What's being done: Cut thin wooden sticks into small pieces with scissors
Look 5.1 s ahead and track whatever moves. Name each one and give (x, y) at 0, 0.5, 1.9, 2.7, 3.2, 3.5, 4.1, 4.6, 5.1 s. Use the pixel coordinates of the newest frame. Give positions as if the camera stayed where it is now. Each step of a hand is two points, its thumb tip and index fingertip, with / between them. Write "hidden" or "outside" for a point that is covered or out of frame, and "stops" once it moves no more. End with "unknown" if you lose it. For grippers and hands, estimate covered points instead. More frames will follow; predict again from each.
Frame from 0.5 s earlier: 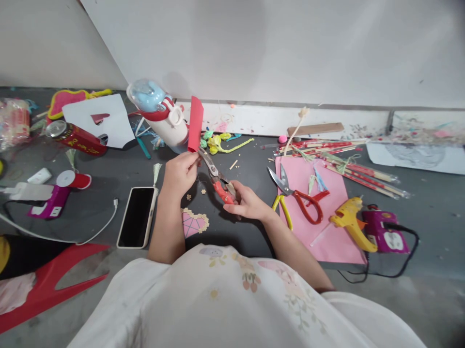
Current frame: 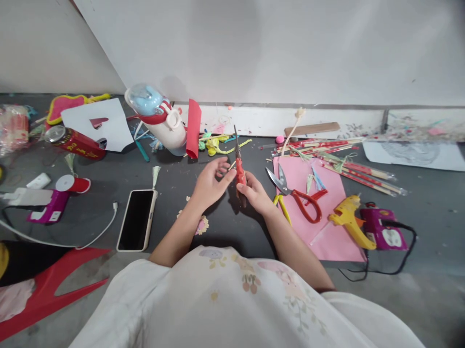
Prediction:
red-handled metal shears: (239, 163) (233, 164) (218, 177) (218, 177) (238, 165) (236, 164) (234, 165) (230, 166) (217, 177)
thin wooden stick: (219, 142) (210, 141) (199, 154) (199, 157) (216, 137) (212, 138) (210, 142) (212, 146) (198, 156)
left hand: (233, 169)/(229, 162) (246, 185)/(246, 172) (200, 157)/(204, 154) (198, 159)/(203, 156) (229, 168)/(226, 158) (248, 183)/(247, 170) (246, 187)/(246, 171) (221, 165)/(214, 155) (200, 157)/(203, 157)
right hand: (234, 184)/(236, 181) (231, 191)/(231, 178) (223, 207)/(229, 193) (224, 208)/(231, 195) (233, 187)/(235, 179) (232, 190)/(235, 182) (233, 192)/(233, 183) (228, 191)/(234, 182) (222, 207)/(230, 194)

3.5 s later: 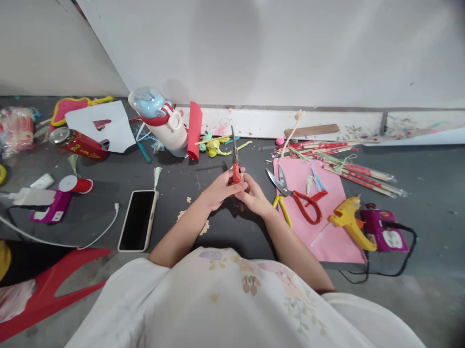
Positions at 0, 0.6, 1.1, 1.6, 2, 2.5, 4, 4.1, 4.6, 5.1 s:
red-handled metal shears: (236, 165) (234, 166) (230, 167) (218, 178) (217, 181) (217, 181) (223, 173) (219, 177) stops
thin wooden stick: (213, 139) (211, 144) (212, 147) (199, 157) (196, 161) (196, 161) (204, 153) (201, 154) (198, 161) (198, 162)
left hand: (248, 184)/(247, 171) (246, 187)/(246, 172) (221, 166)/(215, 156) (201, 158)/(204, 158) (199, 160)/(203, 164) (199, 161)/(202, 168) (204, 158)/(205, 150) (204, 159)/(205, 153) (198, 161)/(203, 159) (199, 161)/(204, 159)
right hand: (232, 191)/(235, 183) (233, 192)/(233, 184) (229, 192)/(234, 183) (223, 207)/(231, 194) (223, 210)/(231, 196) (223, 211)/(231, 197) (226, 201)/(232, 191) (224, 206)/(231, 195) (224, 209)/(231, 193) (224, 210)/(231, 195)

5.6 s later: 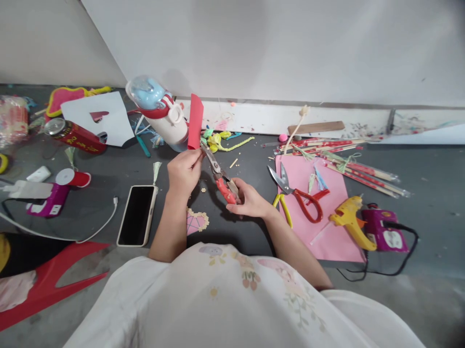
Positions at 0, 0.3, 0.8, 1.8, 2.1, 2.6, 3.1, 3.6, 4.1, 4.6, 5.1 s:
red-handled metal shears: (219, 176) (219, 175) (218, 176) (234, 163) (234, 164) (233, 164) (225, 169) (219, 175) stops
thin wooden stick: (198, 158) (199, 157) (199, 157) (213, 141) (211, 141) (210, 142) (205, 148) (200, 153) (198, 156) stops
left hand: (202, 156)/(206, 154) (205, 155)/(209, 158) (203, 157)/(207, 156) (241, 173)/(236, 166) (249, 180)/(248, 172) (248, 180)/(246, 173) (232, 165)/(223, 155) (202, 155)/(206, 151) (199, 156)/(205, 155) stops

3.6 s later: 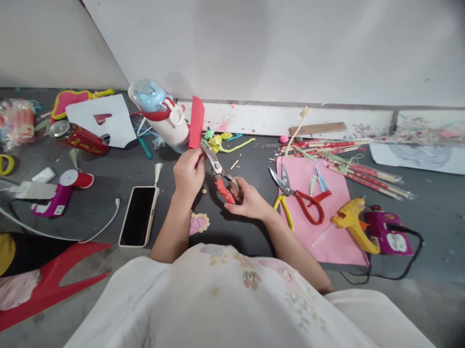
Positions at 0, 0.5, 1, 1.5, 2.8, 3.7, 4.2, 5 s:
red-handled metal shears: (219, 176) (219, 178) (220, 178) (219, 179) (236, 164) (237, 163) (219, 180) (219, 180)
thin wooden stick: (201, 155) (199, 157) (199, 158) (199, 158) (212, 136) (216, 138) (199, 156) (198, 157)
left hand: (203, 156)/(207, 153) (199, 158)/(206, 156) (198, 160)/(205, 157) (196, 160)/(205, 157) (248, 180)/(248, 174) (240, 177)/(235, 165) (199, 158)/(202, 154) (195, 160)/(201, 155)
right hand: (225, 207)/(232, 191) (227, 209)/(231, 192) (228, 211)/(229, 191) (227, 209)/(230, 192) (233, 190)/(232, 179) (232, 190)/(236, 178) (226, 209)/(227, 185) (227, 211)/(228, 188)

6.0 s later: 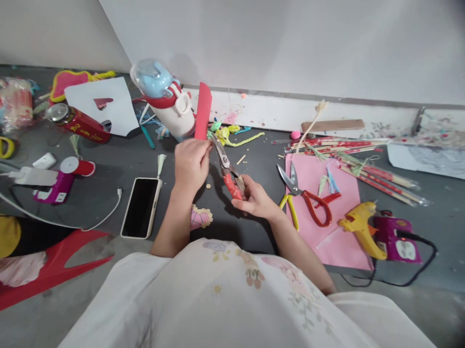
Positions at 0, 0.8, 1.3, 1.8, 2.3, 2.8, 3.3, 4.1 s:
red-handled metal shears: (227, 171) (243, 159) (243, 159) (227, 171) (227, 173) (227, 173) (227, 172) (245, 160)
thin wooden stick: (211, 143) (223, 131) (224, 132) (209, 142) (207, 147) (206, 148) (209, 144) (221, 130)
left hand: (210, 150)/(212, 144) (255, 184)/(256, 170) (254, 186)/(249, 163) (209, 150)/(210, 144) (206, 149)/(211, 147) (205, 151)/(211, 149) (208, 150)/(210, 144) (254, 184)/(255, 165)
right hand: (231, 201)/(242, 191) (239, 186)/(239, 171) (239, 186)/(241, 175) (231, 202)/(236, 185) (233, 205)/(236, 188) (233, 205)/(236, 187) (232, 201)/(241, 190) (240, 188)/(244, 181)

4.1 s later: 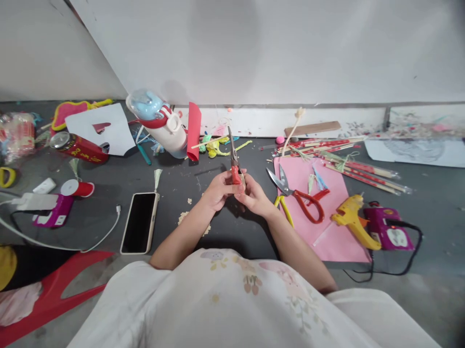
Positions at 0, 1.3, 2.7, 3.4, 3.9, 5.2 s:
red-handled metal shears: (235, 167) (217, 182) (218, 184) (218, 183) (229, 168) (232, 168)
thin wooden stick: (210, 142) (197, 160) (196, 162) (196, 163) (206, 149) (212, 144)
left hand: (244, 188)/(245, 171) (198, 163)/(200, 157) (198, 163)/(202, 167) (198, 163)/(203, 165) (238, 177)/(236, 175) (226, 170)/(220, 160)
right hand: (233, 194)/(237, 186) (225, 211)/(229, 194) (226, 215)/(226, 194) (225, 213)/(232, 199) (230, 195)/(231, 186) (231, 191)/(233, 184)

